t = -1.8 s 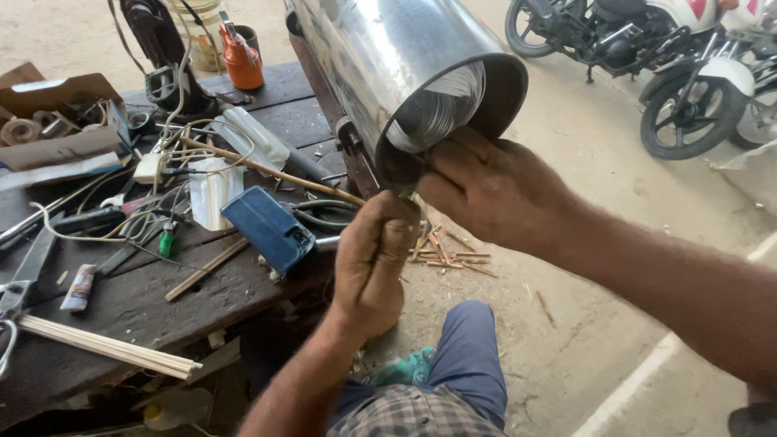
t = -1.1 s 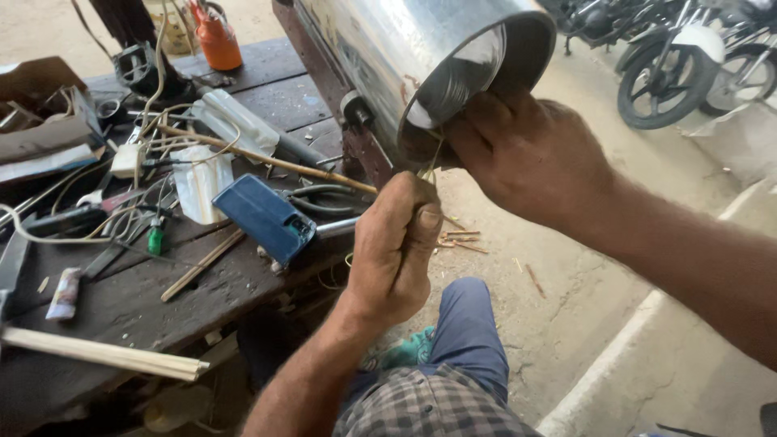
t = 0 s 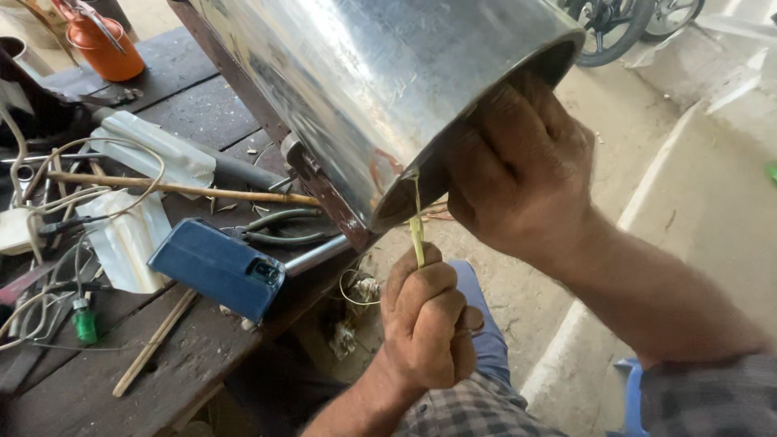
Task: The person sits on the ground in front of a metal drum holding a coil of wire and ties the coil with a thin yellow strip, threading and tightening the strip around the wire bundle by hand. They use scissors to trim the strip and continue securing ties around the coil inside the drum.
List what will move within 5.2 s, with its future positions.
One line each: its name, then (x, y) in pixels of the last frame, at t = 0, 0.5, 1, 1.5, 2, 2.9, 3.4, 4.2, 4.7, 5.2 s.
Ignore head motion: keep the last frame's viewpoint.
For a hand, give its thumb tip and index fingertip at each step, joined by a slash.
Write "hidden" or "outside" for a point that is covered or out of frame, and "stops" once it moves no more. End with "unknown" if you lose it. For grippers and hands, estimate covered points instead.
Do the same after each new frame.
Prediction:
thin yellow strip: (416, 218) (405, 154) (426, 138) (407, 157) (382, 188) (390, 179) (423, 151) (405, 126) (410, 153) (415, 174)
left hand: (473, 306)/(456, 298) (403, 304)/(391, 302) (501, 336)/(498, 304) (438, 225)/(460, 189) (407, 222)/(406, 199) (401, 199)/(404, 183) (412, 280)/(418, 271) (471, 214)/(456, 204) (469, 211)/(457, 209) (300, 282)/(278, 271)
right hand: (440, 127)/(455, 127) (524, 167)/(525, 145) (554, 224)/(535, 219) (466, 249)/(478, 216) (437, 233)/(431, 215) (466, 185)/(459, 192) (589, 147)/(571, 157) (443, 92)/(454, 76) (453, 104)/(458, 99) unknown

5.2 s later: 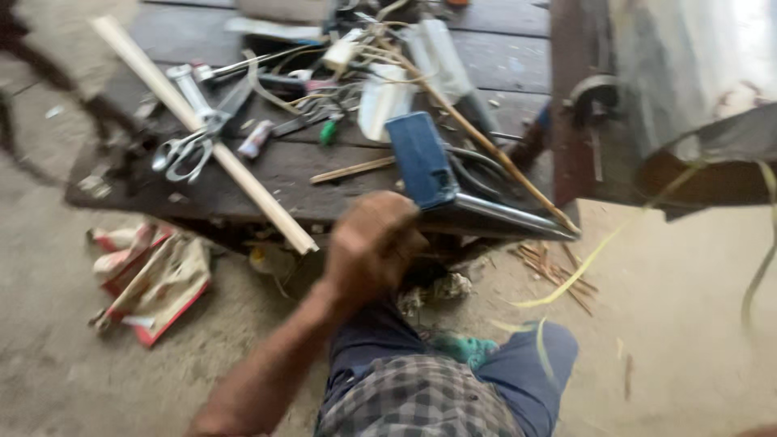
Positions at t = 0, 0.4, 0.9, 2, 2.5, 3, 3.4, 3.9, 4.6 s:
shiny metal drum with wire coil: (704, 85) (704, 85) (704, 85) (704, 85) (685, 90) (719, 103) stops
large metal scissors: (210, 129) (236, 121) (223, 148) (583, 356) (594, 348) (658, 340) (600, 332) (561, 339) (567, 279)
thin yellow strip: (601, 249) (601, 249) (601, 249) (601, 249) (601, 249) (601, 249) (584, 239) (519, 183) (541, 211)
left hand: (415, 234)/(409, 212) (267, 120)/(237, 85) (237, 137)/(235, 125) (698, 209)/(683, 166) (592, 83)/(594, 46) (610, 185)/(694, 178) (635, 183)/(685, 163) (612, 186)/(623, 173) (563, 224)/(581, 209)

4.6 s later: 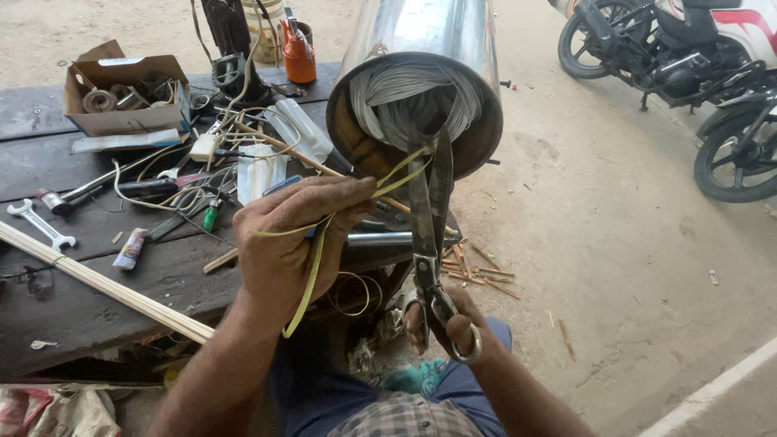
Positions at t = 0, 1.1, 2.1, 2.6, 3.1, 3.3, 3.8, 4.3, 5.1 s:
shiny metal drum with wire coil: (416, 75) (416, 75) (451, 85) (447, 82) (443, 72) (423, 71) (428, 64) (432, 62) (443, 103)
large metal scissors: (427, 261) (422, 295) (406, 205) stops
thin yellow strip: (352, 200) (240, 299) (414, 225) (399, 217) (382, 211) (386, 220) (385, 199) (404, 186) (321, 234)
left hand: (361, 201)/(365, 182) (232, 153)/(261, 159) (393, 134)/(347, 59) (389, 126)/(348, 52) (375, 94)/(356, 41) (385, 139)/(354, 92) (407, 107)/outside (395, 103)/(332, 31) (332, 133)/(320, 104)
right hand: (463, 326)/(414, 326) (421, 331)/(433, 324) (499, 105)/(538, 62) (496, 79)/(524, 59) (498, 76)/(501, 21) (472, 66)/(440, 14) (453, 124)/(521, 100) (399, 155)/(410, 136) (383, 294)/(373, 223)

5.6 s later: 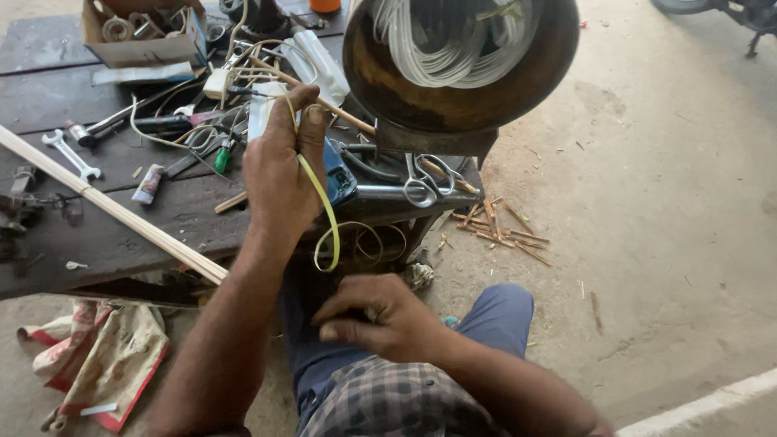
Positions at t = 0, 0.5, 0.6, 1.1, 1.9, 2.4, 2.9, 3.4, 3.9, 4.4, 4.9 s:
thin yellow strip: (330, 216) (296, 214) (305, 211) (418, 169) (391, 205) (409, 254) (421, 266) (428, 270) (380, 249) (413, 222) (476, 164)
thin yellow strip offcut: hidden (200, 59) (174, 66) (247, 192) stops
green-handled screwdriver: (223, 157) (223, 157) (223, 157) (223, 157) (223, 157) (223, 157) (223, 157) (223, 157) (223, 157) (214, 143) (203, 128)
left hand: (317, 108)/(312, 90) (222, 49)/(253, 59) (205, 44)/(227, 64) (251, 180)/(233, 132) (397, 267)/(413, 245) (400, 281)/(403, 266) (416, 278)/(418, 259) (424, 279)/(422, 271) (345, 229)/(348, 224) (272, 151)/(265, 148) (213, 109)/(193, 93)
right hand: (332, 337)/(325, 319) (348, 314)/(343, 311) (389, 312)/(383, 317) (489, 239)/(463, 246) (419, 266)/(417, 255) (408, 272)/(407, 237) (428, 268)/(430, 250) (433, 277)/(439, 267) (411, 274)/(411, 261) (431, 248)/(439, 238) (492, 200)/(510, 194)

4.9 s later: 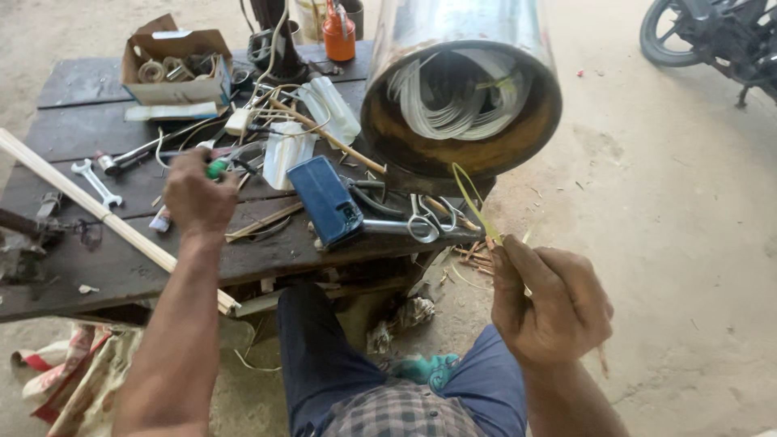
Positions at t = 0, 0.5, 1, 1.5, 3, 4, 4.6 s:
thin yellow strip: (480, 212) (476, 204) (486, 198) (487, 170) (449, 132) (438, 229) (438, 236)
green-handled screwdriver: (220, 168) (209, 189) (398, 222) (403, 201) (412, 197) (412, 206) (413, 207)
left hand: (230, 150)/(214, 135) (195, 192)/(155, 182) (382, 224)/(388, 209) (398, 214)/(386, 209) (414, 212)/(405, 215) (410, 219)/(410, 197) (411, 226)/(406, 211)
right hand: (495, 247)/(512, 242) (489, 238)/(508, 232) (499, 233)/(518, 227) (497, 199)/(515, 189) (462, 145)/(468, 134) (464, 241)/(473, 237) (462, 241)/(465, 234)

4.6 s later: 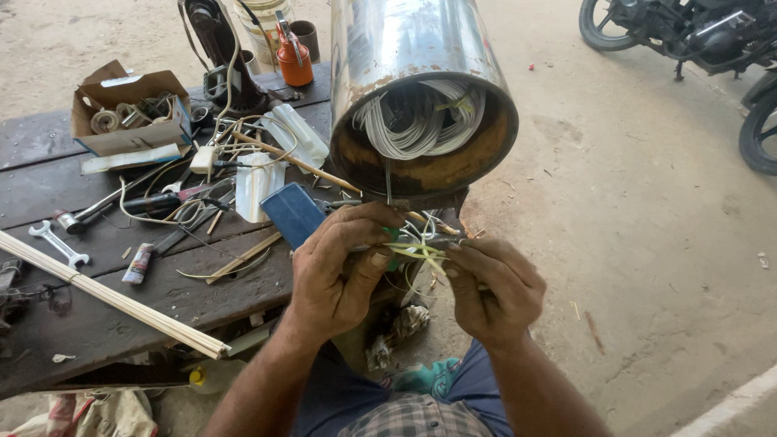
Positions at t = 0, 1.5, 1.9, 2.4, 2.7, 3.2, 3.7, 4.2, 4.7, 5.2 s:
thin yellow strip: (421, 252) hidden (426, 288) (420, 297) (416, 291) (417, 299) (419, 301) (423, 310) (413, 312) (405, 287)
green-handled screwdriver: (391, 228) (410, 242) (395, 237) (392, 234) (391, 231) (392, 230) (394, 232) (402, 257) (399, 251) (327, 189)
left hand: (392, 248)/(385, 232) (427, 279)/(419, 254) (406, 280)/(403, 254) (405, 276)/(398, 252) (405, 273)/(398, 248) (403, 271)/(400, 244) (408, 271)/(402, 247) (407, 296)/(412, 273) (414, 290)/(409, 259) (338, 207)/(323, 169)
right hand: (447, 253)/(449, 246) (439, 146)/(441, 143) (431, 153)/(438, 152) (424, 179)/(421, 148) (419, 161)/(419, 139) (423, 146)/(421, 140) (418, 146)/(418, 144) (427, 153)/(427, 152) (425, 177)/(417, 147) (437, 168)/(419, 126)

